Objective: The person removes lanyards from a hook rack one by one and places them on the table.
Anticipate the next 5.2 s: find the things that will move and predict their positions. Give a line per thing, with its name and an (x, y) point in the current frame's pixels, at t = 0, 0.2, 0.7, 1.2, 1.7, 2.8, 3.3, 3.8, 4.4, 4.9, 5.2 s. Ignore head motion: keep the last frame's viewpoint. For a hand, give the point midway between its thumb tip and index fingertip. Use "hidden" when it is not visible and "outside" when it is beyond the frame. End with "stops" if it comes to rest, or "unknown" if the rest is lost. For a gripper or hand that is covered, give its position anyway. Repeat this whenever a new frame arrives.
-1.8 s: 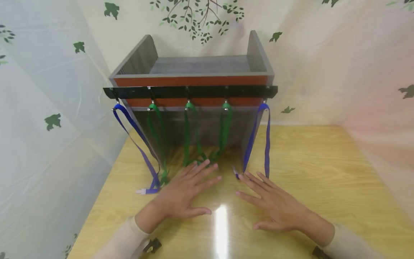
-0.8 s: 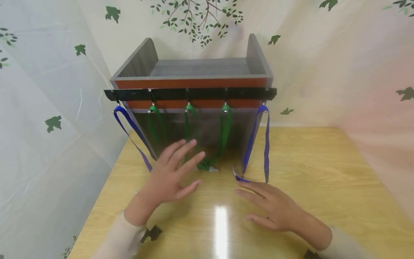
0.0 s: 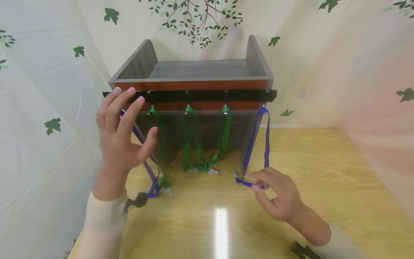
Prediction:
blue lanyard: (252, 145) (252, 145) (252, 145) (252, 145) (254, 141) (255, 153) (272, 150) (279, 146) (291, 135) (308, 126) (316, 121)
left hand: (150, 114) (143, 104) (141, 88) (139, 82) stops
right hand: (255, 182) (260, 172) (268, 143) (264, 132) (257, 132) (266, 136) (279, 130) (289, 125) (300, 119) (317, 109) (327, 107)

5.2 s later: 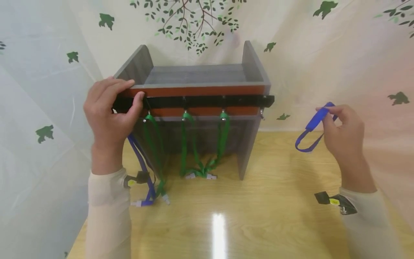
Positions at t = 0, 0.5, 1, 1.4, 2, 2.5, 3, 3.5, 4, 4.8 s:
blue lanyard: (313, 125) (324, 121) (327, 118) (329, 113) (329, 131) (320, 145) (319, 145) (322, 142) (325, 142) (346, 146)
right hand: (324, 111) (333, 106) (335, 101) (339, 102) (333, 120) (322, 143) (320, 149) (324, 150) (326, 137) (314, 124)

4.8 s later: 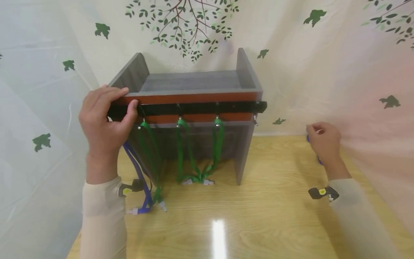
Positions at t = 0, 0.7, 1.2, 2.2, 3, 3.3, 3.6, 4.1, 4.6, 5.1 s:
green lanyard: (218, 149) (218, 149) (218, 149) (218, 149) (218, 149) (218, 149) (215, 150) (206, 163) (231, 154) (240, 150)
right hand: (309, 127) (292, 132) (275, 140) (232, 155) (220, 165) (215, 167) (215, 166) (222, 156) (233, 149) (247, 148)

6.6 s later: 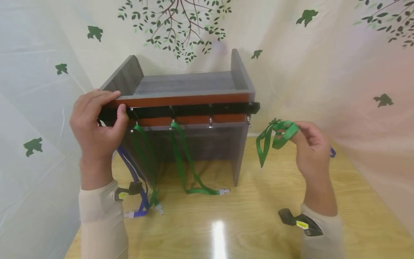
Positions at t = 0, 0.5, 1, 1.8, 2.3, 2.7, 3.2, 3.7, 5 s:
green lanyard: (275, 135) (284, 132) (296, 131) (305, 132) (300, 136) (292, 141) (283, 146) hidden (282, 147)
right hand: (288, 128) (298, 123) (309, 120) (317, 121) (311, 127) (301, 133) (294, 143) unknown

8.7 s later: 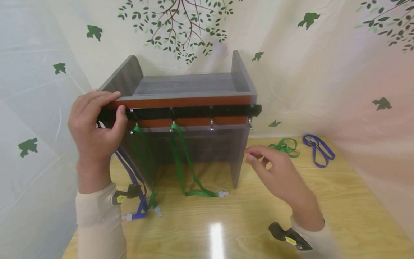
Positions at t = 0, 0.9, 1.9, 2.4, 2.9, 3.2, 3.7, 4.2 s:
green lanyard: (186, 164) (186, 164) (186, 164) (186, 164) (177, 156) (176, 155) (175, 153) (180, 153)
right hand: (247, 156) (227, 170) (197, 174) (185, 167) (178, 163) (174, 165) (177, 169) (182, 164)

